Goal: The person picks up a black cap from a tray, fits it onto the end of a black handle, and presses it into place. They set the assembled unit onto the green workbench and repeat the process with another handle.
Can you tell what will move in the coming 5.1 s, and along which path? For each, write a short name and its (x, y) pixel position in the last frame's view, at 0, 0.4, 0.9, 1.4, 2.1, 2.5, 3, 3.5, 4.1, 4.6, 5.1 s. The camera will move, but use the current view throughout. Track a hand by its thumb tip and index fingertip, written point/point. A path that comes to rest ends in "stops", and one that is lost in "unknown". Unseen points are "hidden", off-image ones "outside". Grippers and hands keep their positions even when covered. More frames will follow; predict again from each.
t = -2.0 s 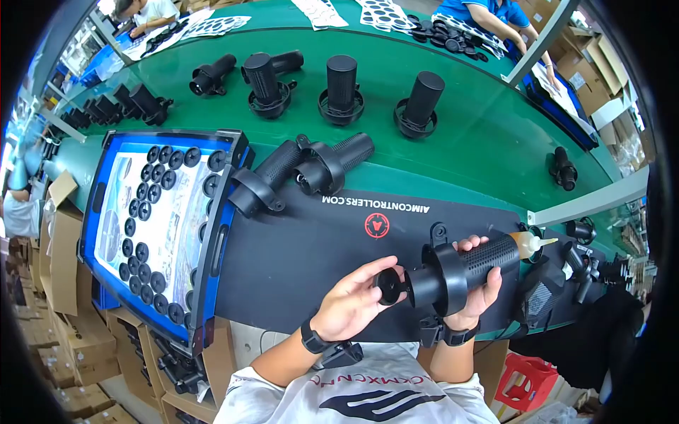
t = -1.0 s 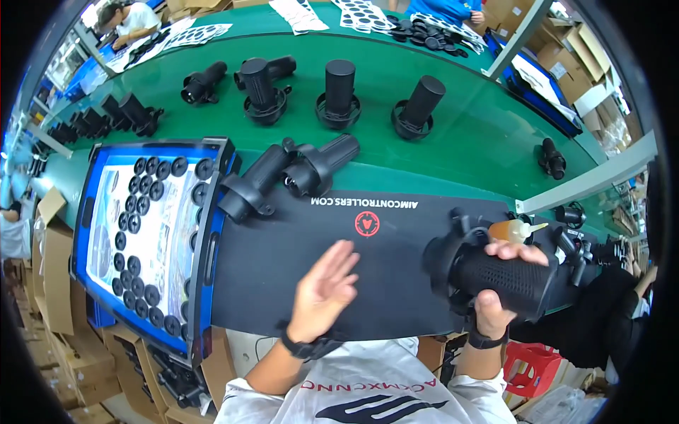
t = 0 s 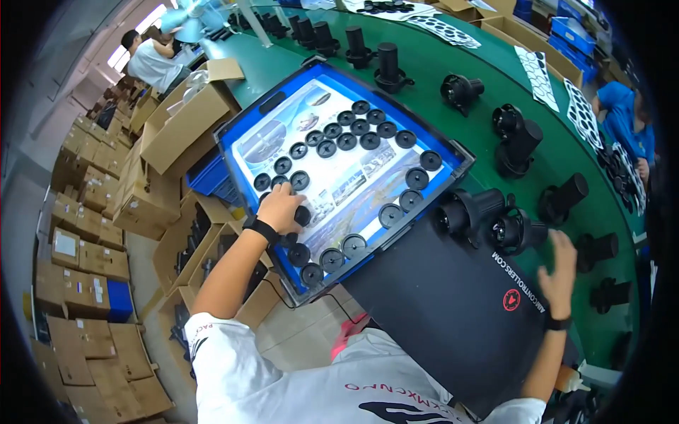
black cylindrical handle: (518, 231) (515, 233) (566, 309) (535, 358) (557, 356) (543, 368) (535, 372) (535, 372) (526, 379) (507, 350) (591, 290)
round black cap: (300, 215) (298, 195) (427, 332) (512, 350) (500, 337) (503, 354) (495, 354) (498, 356) hidden hidden hidden
left hand: (300, 228)/(302, 203) (300, 209)/(298, 190) (421, 342)/(441, 297) (512, 355)/(533, 339) (501, 312)/(520, 317) (508, 328)/(520, 337) (507, 330)/(523, 330) (507, 327)/(523, 332) (493, 337)/(520, 313) (425, 282)/(457, 274) (469, 321)/(480, 307)
right hand: (548, 270)/(556, 236) (522, 246)/(533, 216) (570, 344)/(573, 318) (557, 374)/(560, 347) (577, 384)/(585, 354) (572, 396)/(586, 356) (563, 405)/(579, 367) (560, 407)/(579, 368) (546, 422)/(569, 383) (498, 355)/(524, 347) (598, 277)/(609, 281)

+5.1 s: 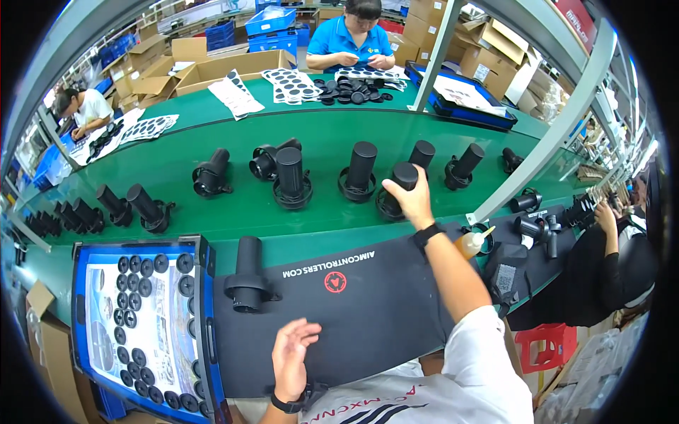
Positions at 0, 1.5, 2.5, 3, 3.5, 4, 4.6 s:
black cylindrical handle: (464, 166) (457, 182) (440, 156) (601, 338) (482, 398) hidden hidden
black cylindrical handle: (398, 191) (437, 193) stops
black cylindrical handle: (420, 158) (420, 158) (459, 176) (615, 271) hidden hidden hidden
black cylindrical handle: (360, 172) (306, 214) (286, 205) (484, 414) (488, 378) hidden hidden
black cylindrical handle: (291, 178) (318, 176) (274, 139) (486, 345) (502, 350) hidden hidden
left hand: (301, 342)/(305, 321) (313, 176)/(310, 136) (263, 150)/(245, 112) (486, 401)/(474, 340) (503, 356)/(516, 342) (483, 368)/(482, 364) (266, 412)/(262, 401)
right hand: (391, 179)/(406, 167) (457, 199)/(469, 164) (447, 168)/(448, 161) (602, 345)/(609, 318) (485, 385)/(473, 383) (469, 357)/(465, 365) (368, 152)/(365, 147)

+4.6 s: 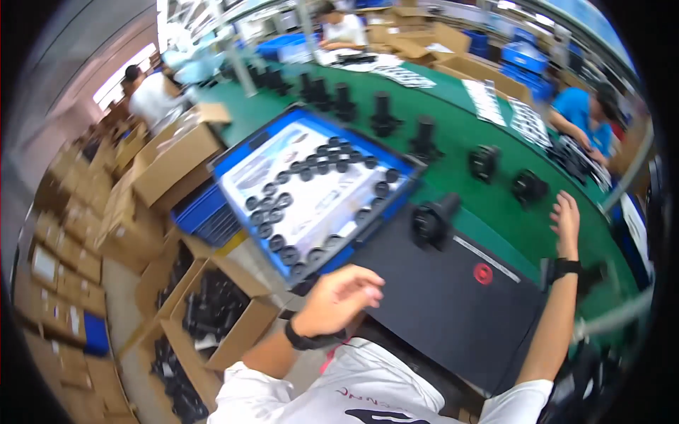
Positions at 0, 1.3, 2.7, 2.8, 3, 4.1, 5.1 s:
black cylindrical handle: (528, 188) (534, 248) (539, 264) (532, 265) (513, 250) (552, 164) (552, 164)
black cylindrical handle: (484, 161) (484, 161) (484, 161) (484, 161) (484, 161) (535, 174) (537, 262)
round black cap: hidden hidden hidden hidden hidden (262, 197) (488, 278)
left hand: (371, 294)/(379, 284) (433, 270)/(451, 258) (467, 287)/(466, 254) (459, 285)/(456, 250) (376, 287)/(375, 247) (280, 206)/(272, 193) (488, 287)/(493, 262)
right hand: (562, 198)/(560, 196) (567, 243)/(549, 230) (531, 286)/(543, 266) (517, 288)/(533, 270) (512, 271)/(524, 255) (537, 176)/(536, 173) (574, 289)/(563, 258)

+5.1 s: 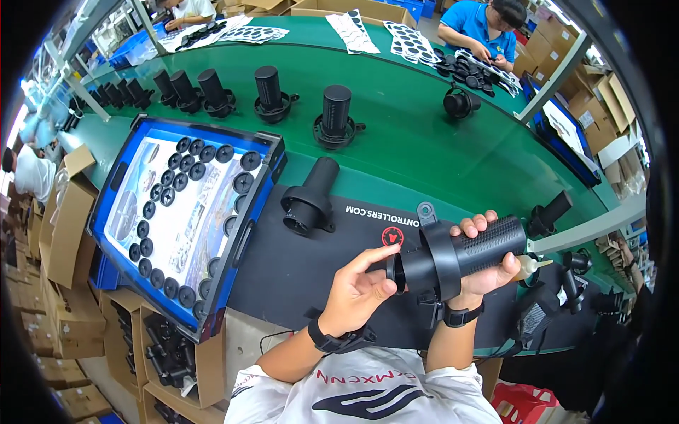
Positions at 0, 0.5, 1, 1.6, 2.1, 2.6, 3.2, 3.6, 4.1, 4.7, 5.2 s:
black cylindrical handle: (456, 258) (444, 248) (437, 252) (481, 167) (424, 123) stops
black cylindrical handle: (335, 117) (335, 117) (335, 117) (335, 117) (335, 117) (363, 129) (412, 145) (441, 168) (435, 238) (422, 261) (405, 254)
round black cap: hidden hidden (188, 297) (188, 297) (169, 295) (176, 288) (172, 286) (213, 316) (299, 362) (347, 283) (357, 280)
left hand: (396, 287)/(396, 247) (405, 292)/(389, 244) (399, 295)/(388, 249) (175, 281)/(160, 263) (171, 303)/(164, 291) (175, 292)/(172, 277) (178, 291)/(176, 286) (161, 278)/(160, 277) (267, 339)/(291, 338) (326, 284)/(343, 257) (348, 285)/(353, 253)
right hand: (515, 257)/(492, 217) (502, 239)/(481, 214) (485, 249)/(485, 224) (495, 140)/(502, 135) (362, 101)/(380, 80) (369, 118)/(377, 94) (417, 131)/(424, 116) (469, 154)/(459, 135) (482, 222)/(457, 197) (476, 240)/(446, 224) (459, 241)/(434, 215)

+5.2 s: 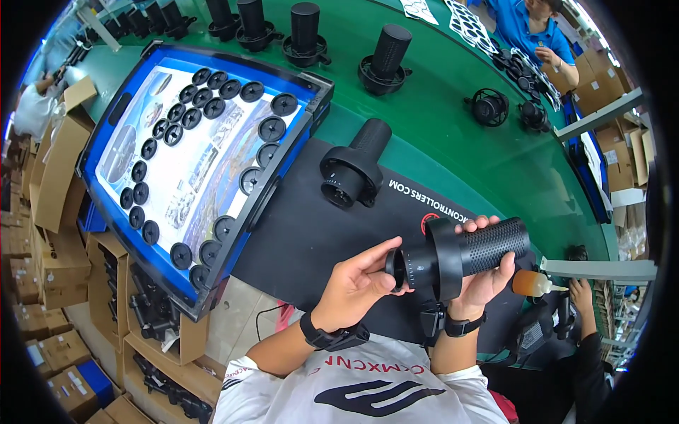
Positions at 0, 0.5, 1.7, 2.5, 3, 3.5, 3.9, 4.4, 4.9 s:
black cylindrical handle: (462, 255) (461, 264) (457, 267) (449, 276) (485, 282) (536, 179) (563, 203) stops
black cylindrical handle: (385, 59) (385, 59) (385, 59) (385, 59) (385, 59) (385, 59) (385, 59) (438, 84) (552, 317)
round black cap: (151, 231) (151, 231) (151, 231) (151, 231) (151, 231) (151, 231) (155, 229) (194, 270) (378, 302)
left hand: (393, 279)/(398, 239) (410, 294)/(401, 237) (407, 307)/(402, 250) (403, 311)/(395, 250) (380, 322)/(380, 258) (158, 248)/(140, 221) (156, 243)/(149, 220) (212, 287)/(183, 239) (379, 324)/(388, 273)
right hand: (513, 253)/(492, 218) (506, 258)/(489, 230) (505, 257)/(479, 236) (488, 271)/(472, 248) (463, 296)/(494, 269) (546, 158)/(553, 156) (472, 93)/(497, 78) (428, 81)/(447, 70) (535, 261)/(550, 197)

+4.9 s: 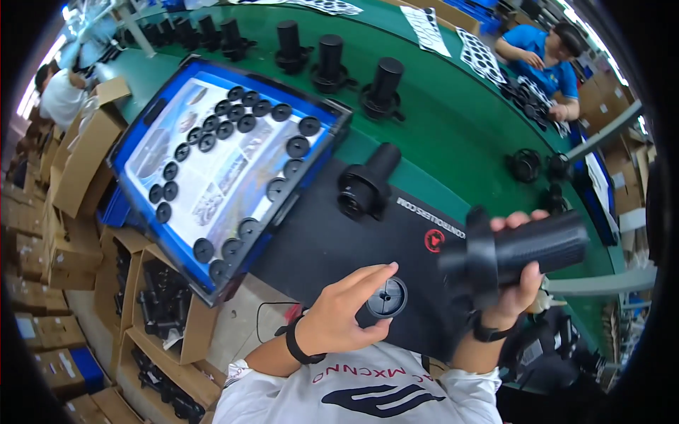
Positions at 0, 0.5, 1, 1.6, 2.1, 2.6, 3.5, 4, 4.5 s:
black cylindrical handle: (509, 252) (471, 285) (463, 270) (452, 270) (454, 260) (494, 252) (546, 196) stops
black cylindrical handle: (382, 88) (382, 88) (382, 88) (382, 88) (382, 88) (382, 88) (438, 114) (515, 243) (469, 261)
round black cap: (386, 297) (402, 308) (407, 290) (406, 287) hidden hidden hidden hidden hidden
round black cap: (204, 250) (204, 250) (204, 250) (204, 250) (204, 250) (204, 250) (210, 239) (354, 276) (396, 281)
left hand: (385, 320)/(397, 270) (400, 331)/(413, 281) (408, 312)/(406, 267) (410, 313)/(402, 265) (404, 305)/(401, 258) (264, 295)/(256, 259) (209, 251)/(204, 232) (359, 299)/(354, 239) (401, 306)/(397, 250)
right hand: (523, 258)/(538, 206) (500, 270)/(474, 251) (500, 274)/(478, 245) (486, 284)/(471, 252) (462, 283)/(474, 250) (498, 249)/(512, 225) (435, 111)/(451, 101) (522, 239)/(518, 184) (499, 255)/(475, 233)

